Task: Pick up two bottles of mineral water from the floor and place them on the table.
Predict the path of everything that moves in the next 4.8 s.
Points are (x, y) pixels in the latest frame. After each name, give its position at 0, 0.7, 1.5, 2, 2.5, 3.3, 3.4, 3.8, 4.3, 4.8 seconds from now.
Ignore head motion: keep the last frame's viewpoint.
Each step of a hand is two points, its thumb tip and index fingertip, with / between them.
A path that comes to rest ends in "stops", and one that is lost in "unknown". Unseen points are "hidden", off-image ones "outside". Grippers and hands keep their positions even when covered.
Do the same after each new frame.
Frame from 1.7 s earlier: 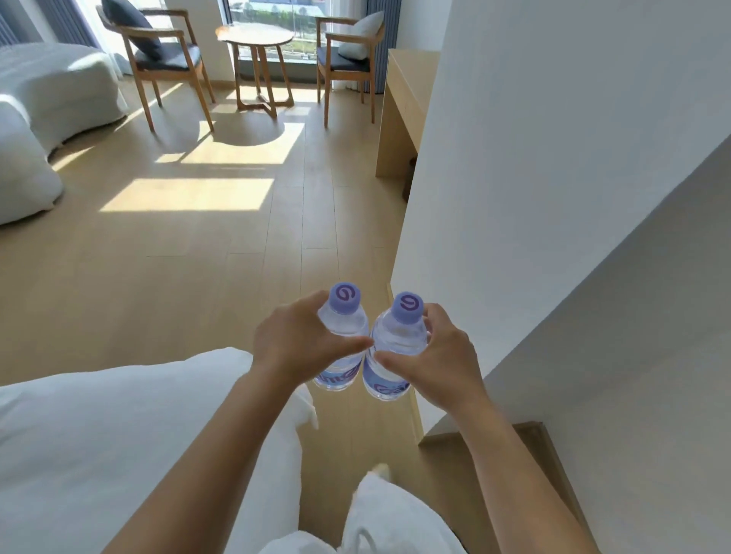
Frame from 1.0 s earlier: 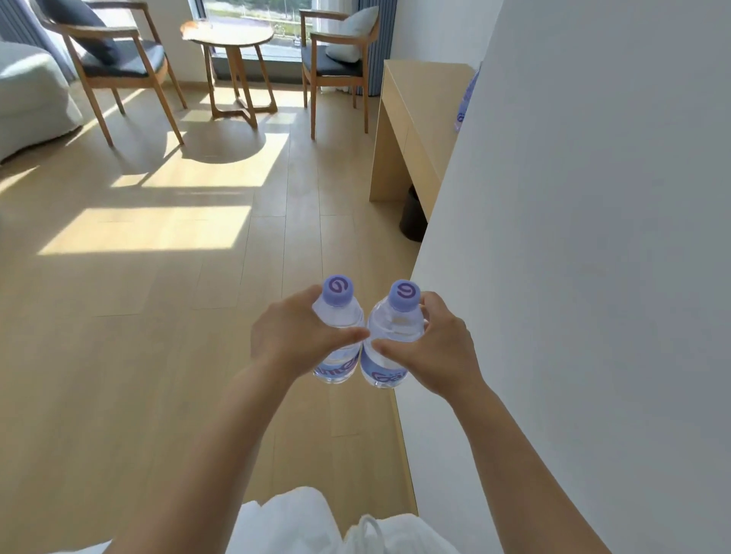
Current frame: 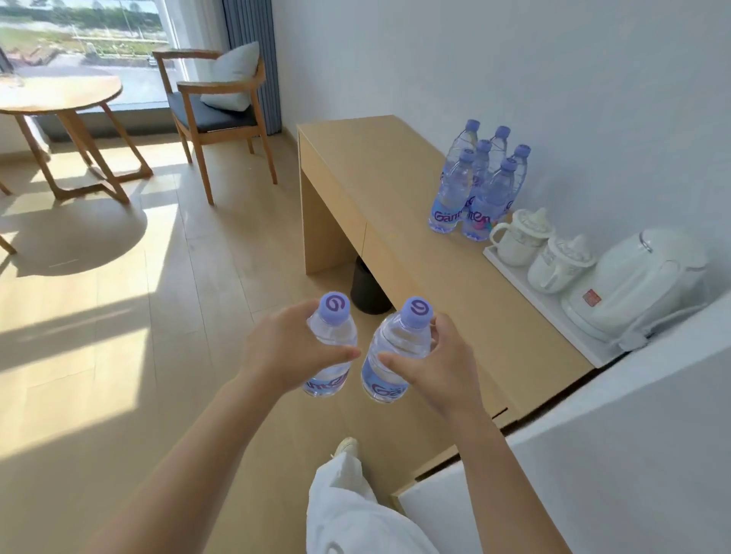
water bottle with purple cap: (329, 345) (436, 256) (467, 268) (455, 250) (455, 250) hidden hidden hidden hidden hidden
water bottle with purple cap: (396, 350) (481, 246) (495, 240) (487, 247) (487, 247) hidden hidden hidden hidden hidden
left hand: (361, 348)/(339, 324) (455, 208)/(454, 196) (480, 210)/(481, 198) (452, 228)/(449, 191) (453, 495)/(491, 471) unknown
right hand: (381, 354)/(409, 323) (467, 219)/(493, 215) (474, 211)/(506, 203) (471, 256)/(501, 264) (460, 499)/(498, 532) unknown

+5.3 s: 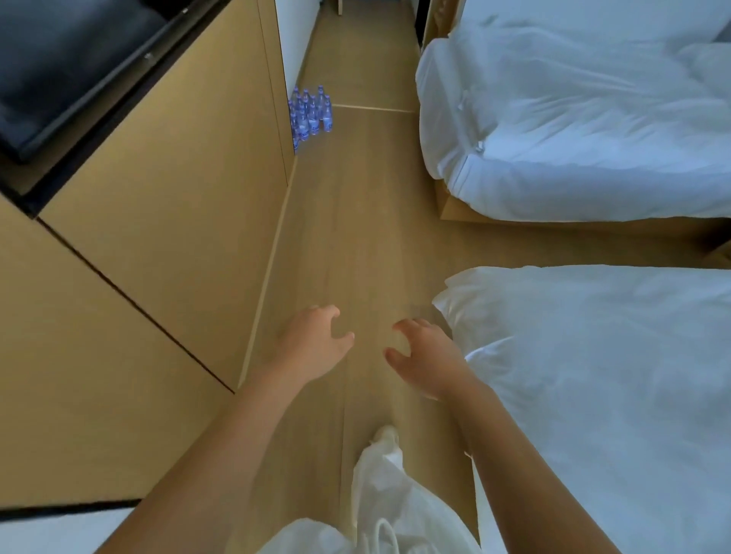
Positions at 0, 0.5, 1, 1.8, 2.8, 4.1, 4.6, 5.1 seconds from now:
water bottle with purple cap: hidden (314, 121) (314, 121) (314, 121) (314, 121) (315, 121) (317, 106) (316, 39)
water bottle with purple cap: hidden (328, 120) (328, 120) (328, 120) (328, 120) (329, 119) (328, 103) (323, 39)
left hand: (353, 325)/(338, 303) (391, 166)/(377, 162) (365, 97)/(362, 102) (362, 30)/(357, 33) (331, 10)/(328, 13) (320, 115)/(309, 119) (321, 101)/(315, 104) (322, 33)/(317, 36)
right hand: (385, 345)/(391, 321) (419, 180)/(421, 170) (404, 105)/(405, 102) (391, 39)/(392, 38) (349, 10)/(351, 14) (328, 114)/(329, 114) (326, 98)/(326, 96) (322, 31)/(319, 29)

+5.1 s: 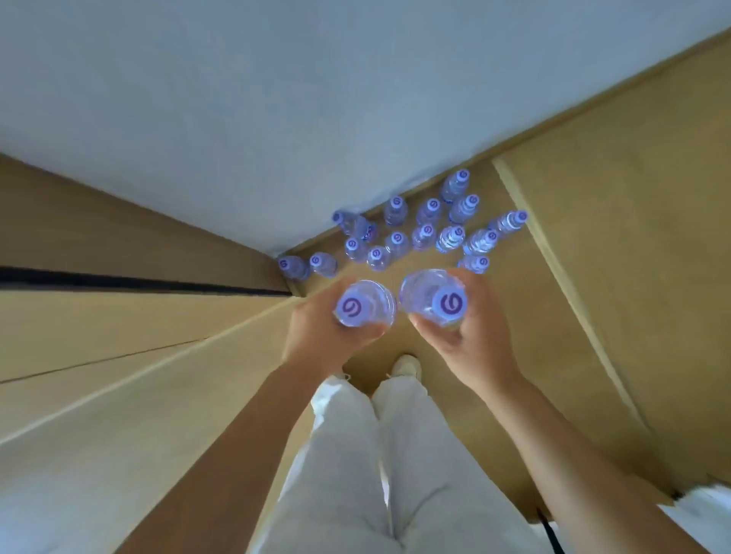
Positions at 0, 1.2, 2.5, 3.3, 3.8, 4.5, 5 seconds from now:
water bottle with purple cap: (363, 305) outside outside outside outside outside outside
water bottle with purple cap: (432, 297) outside outside outside outside outside outside
right hand: (411, 312)/(435, 279) outside outside outside outside outside outside

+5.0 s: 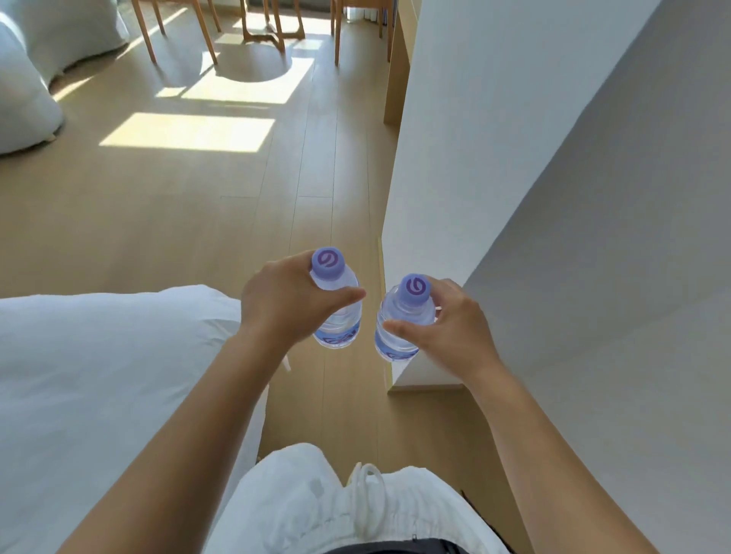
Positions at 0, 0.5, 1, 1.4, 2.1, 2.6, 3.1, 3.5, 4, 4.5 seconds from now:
water bottle with purple cap: (333, 297) (313, 141) (310, 59) (334, 12) outside outside outside outside outside hidden
water bottle with purple cap: (404, 319) (351, 171) (340, 85) (358, 36) outside (466, 8) (479, 10) (476, 12) (476, 12) hidden
left hand: (364, 284)/(337, 271) (331, 126)/(316, 128) (324, 45)/(313, 48) outside/(337, 4) outside outside outside (437, 18)/(435, 26) (392, 38)/(394, 40) (336, 67)/(355, 81)
right hand: (386, 320)/(398, 286) (337, 160)/(348, 143) (329, 70)/(342, 57) (349, 22)/(361, 15) outside outside outside outside/(478, 7) (387, 36)/(395, 43) (312, 76)/(323, 89)

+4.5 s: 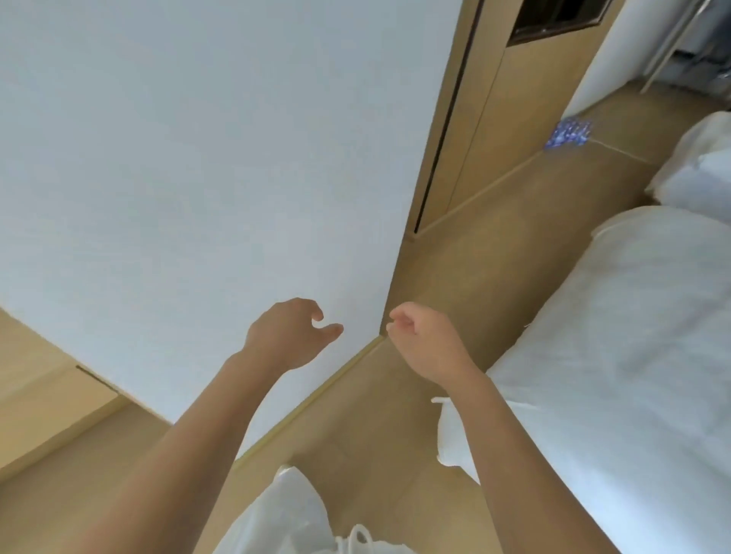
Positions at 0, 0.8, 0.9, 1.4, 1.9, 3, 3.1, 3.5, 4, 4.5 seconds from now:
left hand: (340, 319)/(322, 309) (508, 188)/(496, 184) (515, 176)/(505, 173) (559, 137)/(550, 138) (588, 120)/(576, 123) (612, 93)/(603, 96) (620, 91)/(611, 94) (631, 85)/(622, 88) (629, 71)/(621, 74) (628, 68)/(621, 72)
right hand: (390, 320)/(386, 310) (522, 208)/(523, 208) (534, 194)/(535, 195) (577, 156)/(579, 157) (598, 138)/(598, 139) (626, 100)/(623, 103) (634, 97)/(632, 100) (650, 91)/(647, 95) (642, 79)/(640, 83) (641, 76)/(640, 80)

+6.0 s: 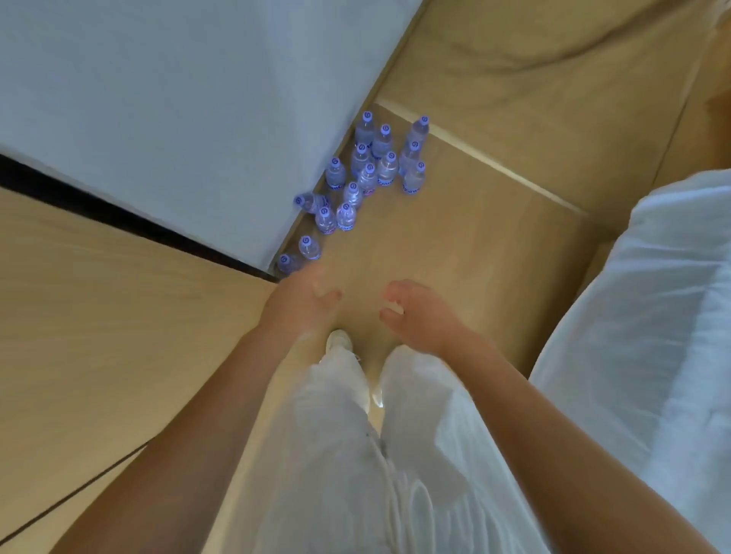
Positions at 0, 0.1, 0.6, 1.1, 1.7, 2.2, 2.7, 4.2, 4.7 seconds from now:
water bottle with purple cap: (288, 264) (288, 264) (288, 264) (288, 264) (285, 263) (312, 261) (315, 295) outside outside
water bottle with purple cap: (310, 247) (310, 247) (310, 247) (310, 247) (310, 246) (343, 241) (351, 251) outside outside
left hand: (339, 288)/(329, 277) (338, 287)/(322, 268) (328, 266)/(297, 266) (302, 259)/(290, 273) (299, 257)/(282, 264) (328, 260)/(309, 261) (340, 288)/(305, 295) outside outside
right hand: (381, 308)/(382, 301) (380, 294)/(383, 296) (350, 248)/(344, 233) (325, 263)/(323, 242) (309, 258)/(306, 241) (340, 253)/(337, 235) (348, 275)/(345, 257) outside outside

